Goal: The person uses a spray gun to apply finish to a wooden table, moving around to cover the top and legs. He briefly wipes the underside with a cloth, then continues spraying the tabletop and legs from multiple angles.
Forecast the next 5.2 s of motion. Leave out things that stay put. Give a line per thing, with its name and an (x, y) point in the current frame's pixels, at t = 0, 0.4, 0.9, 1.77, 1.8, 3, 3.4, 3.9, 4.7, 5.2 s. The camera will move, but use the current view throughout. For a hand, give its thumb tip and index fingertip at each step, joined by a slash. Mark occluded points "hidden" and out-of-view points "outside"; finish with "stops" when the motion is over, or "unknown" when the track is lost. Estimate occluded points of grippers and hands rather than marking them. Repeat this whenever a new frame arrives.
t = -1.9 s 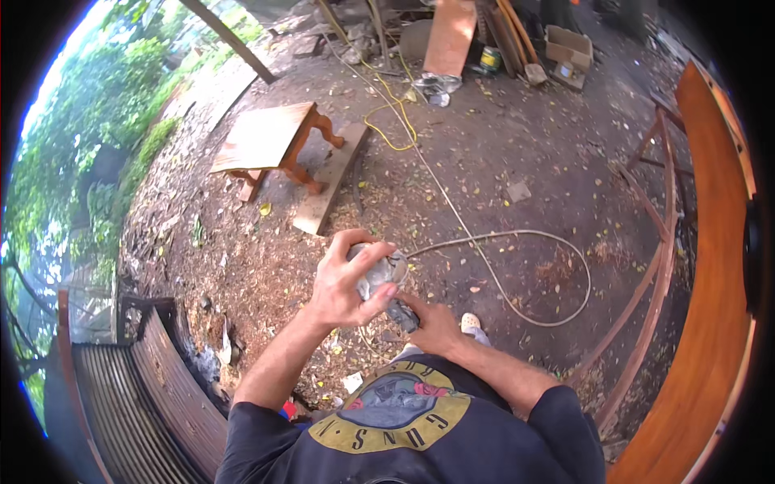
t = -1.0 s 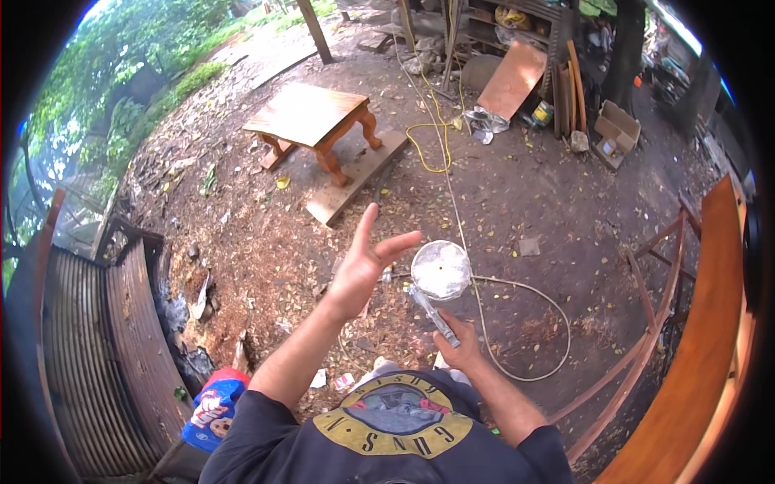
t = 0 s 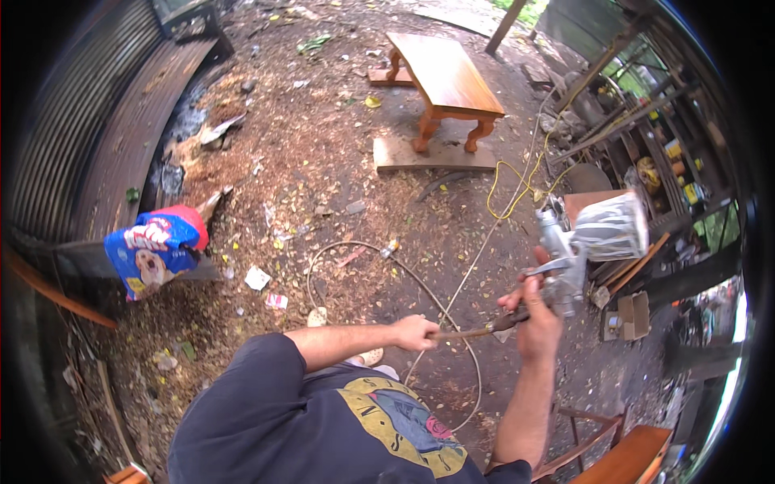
metal spray gun with paint cup: (579, 252) (677, 202) (589, 196) (563, 195) (562, 193) (507, 165) (472, 166) (506, 153) (472, 161) (501, 162)
long beige air hose: (451, 335) (426, 316) (422, 304) (454, 252) (454, 248) (436, 220) stops
left hand: (434, 347)/(432, 338) (300, 305)/(298, 300) (313, 305)/(298, 323) (429, 270)/(425, 281) (429, 266)/(427, 277) (407, 221)/(401, 226) (410, 223)/(402, 228) (410, 220)/(404, 224) stops
right hand: (531, 278)/(540, 255) (637, 229)/(645, 199) (567, 228)/(575, 206) (559, 220)/(554, 211) (559, 218)/(554, 210) (500, 181)/(499, 177) (475, 184)/(473, 178) (498, 168)/(496, 165) (472, 179)/(470, 174) (491, 178)/(491, 173)

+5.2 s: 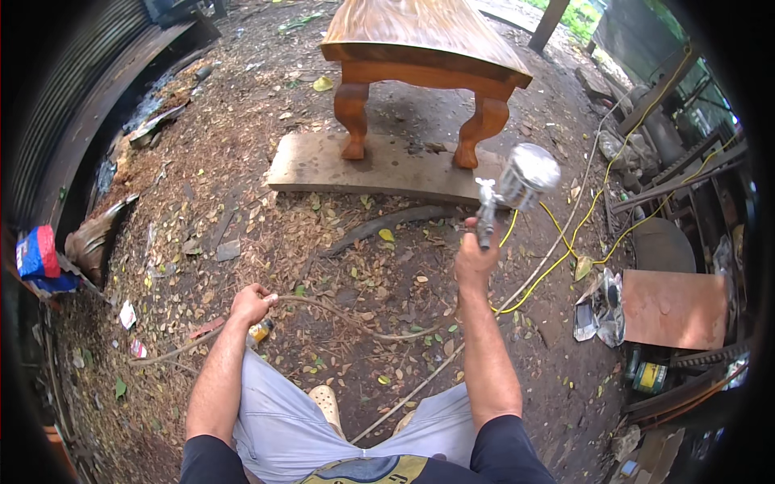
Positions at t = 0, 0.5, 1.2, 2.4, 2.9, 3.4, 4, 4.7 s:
metal spray gun with paint cup: (506, 194) (436, 188) (438, 259) (443, 229) (417, 139) (394, 183) (406, 156) (519, 133)
long beige air hose: (333, 309) (331, 376) (357, 391) (371, 384) (372, 307) (371, 315) (370, 306) (410, 318)
left hand: (274, 300)/(265, 299) (298, 266)/(298, 255) (378, 290)/(384, 256) (384, 328)/(376, 315) (384, 343)/(372, 324) (377, 351)/(364, 331) (377, 347)/(364, 327) (399, 353)/(392, 343)
right hand: (471, 233)/(473, 220) (420, 253)/(413, 222) (427, 338)/(402, 295) (417, 294)/(412, 259) (390, 190)/(388, 182) (382, 220)/(382, 213) (386, 201)/(385, 191) (481, 200)/(479, 159)

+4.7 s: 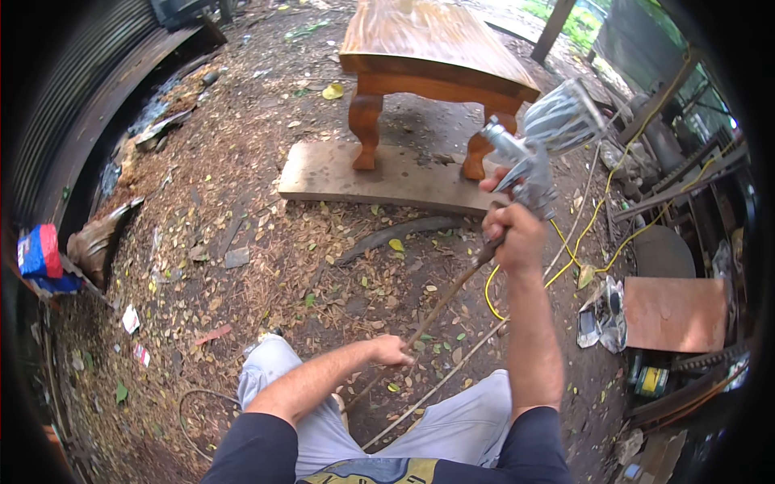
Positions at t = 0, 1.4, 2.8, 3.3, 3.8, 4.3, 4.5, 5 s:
metal spray gun with paint cup: (538, 150) (471, 131) (487, 126) (540, 184) (493, 164) (500, 152) (503, 152) (470, 208)
long beige air hose: (424, 327) (385, 288) (398, 306) (397, 291) (352, 251) (334, 251) (334, 250) (316, 275)
left hand: (414, 361)/(406, 352) (327, 325)/(308, 328) (350, 345)/(332, 345) (324, 305)/(308, 303) (293, 281)/(290, 289) (283, 290)/(284, 293) (284, 290)/(286, 291) (271, 300)/(273, 301)
right hand: (502, 213)/(500, 174) (476, 170)/(465, 160) (486, 166)/(479, 155) (521, 221)/(523, 200) (463, 193)/(475, 180) (465, 180)/(476, 172) (471, 180)/(480, 174) (441, 228)/(449, 224)

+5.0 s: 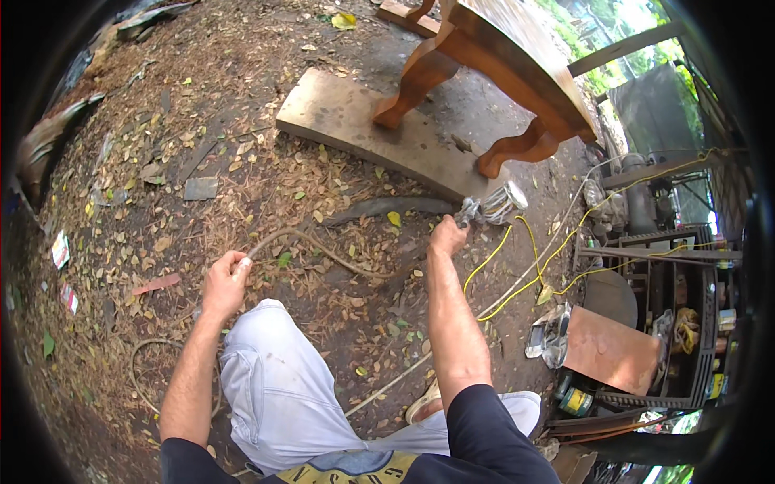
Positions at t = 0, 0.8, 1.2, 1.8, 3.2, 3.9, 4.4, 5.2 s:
metal spray gun with paint cup: (487, 208) (570, 221) (542, 238) (533, 223) (502, 85) (572, 198) (622, 291) (713, 130)
long beige air hose: (309, 238) (366, 233) (387, 268) (391, 284) (370, 245) (422, 276) (430, 315) (197, 402)
left hand: (245, 262)/(245, 262) (278, 260)/(278, 259) (308, 256)/(306, 254) (328, 264)/(322, 260) (294, 267)/(289, 258) (364, 276)/(358, 265) (334, 333)/(308, 316) (38, 347)/(35, 332)
right hand: (452, 218)/(459, 216) (521, 227)/(533, 212) (507, 252)/(508, 245) (508, 247)/(509, 239) (501, 156)/(511, 136) (555, 235)/(562, 224) (594, 307)/(599, 291) (718, 224)/(696, 146)

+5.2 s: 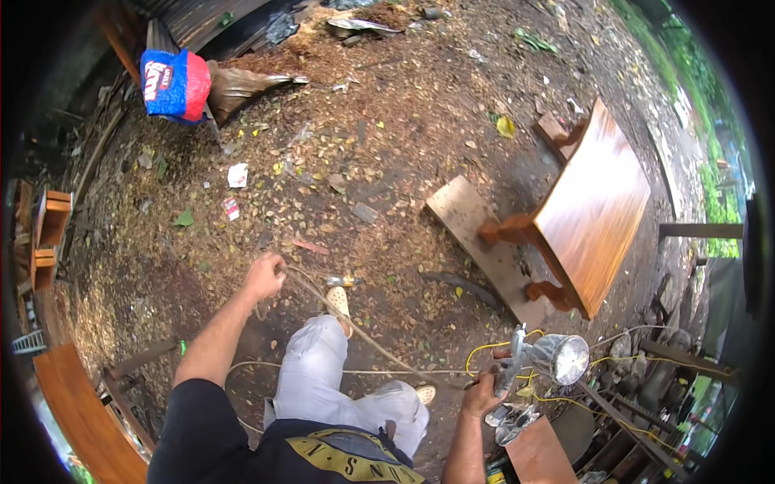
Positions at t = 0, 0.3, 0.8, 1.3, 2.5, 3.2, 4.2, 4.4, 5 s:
metal spray gun with paint cup: (535, 359) (545, 283) (559, 171) (574, 136) (456, 107) (484, 62) (471, 103) (475, 127) (448, 171)
long beige air hose: (351, 327) (317, 230) (379, 114) (408, 84) (491, 90) (500, 89) (498, 96) (495, 89) (480, 116)
left hand: (280, 278)/(279, 271) (258, 157)/(262, 151) (377, 50)/(376, 50) (431, 53)/(438, 59) (492, 47)/(497, 57) (517, 62)/(505, 68) (501, 87)/(487, 91) (443, 91)/(446, 107) (497, 96)/(499, 99)
right hand: (487, 374)/(501, 354) (484, 296)/(511, 271) (519, 169)/(530, 159) (540, 120)/(554, 123) (449, 79)/(461, 92) (472, 45)/(483, 55) (468, 80)/(479, 89) (474, 103)/(484, 121) (454, 161)/(459, 170)

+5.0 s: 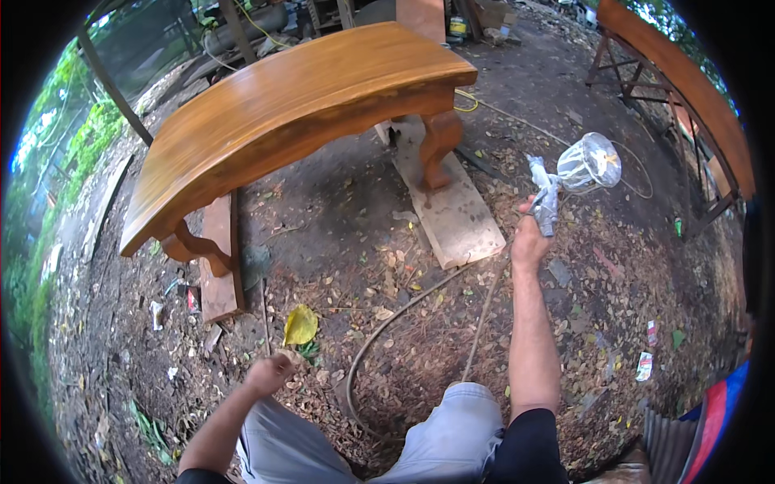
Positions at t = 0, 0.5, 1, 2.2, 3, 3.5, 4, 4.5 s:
metal spray gun with paint cup: (564, 184) (437, 193) (228, 250) (417, 206) (517, 171) (499, 251) (481, 279) (489, 278)
long beige air hose: (381, 327) (344, 349) (292, 400) (347, 357) (361, 340) (329, 375) (299, 421) hidden
left hand: (293, 369)/(289, 365) (244, 384)/(240, 383) (231, 401)/(230, 400) (294, 372)/(289, 370) (352, 305)/(354, 301) (405, 281)/(418, 228) (413, 317)/(423, 274) (408, 300)/(418, 292)
right hand: (524, 219)/(527, 198) (415, 252)/(413, 239) (246, 296)/(240, 292) (401, 248)/(402, 242) (490, 230)/(488, 198) (495, 343)/(468, 289) (492, 362)/(463, 317) (487, 355)/(467, 307)

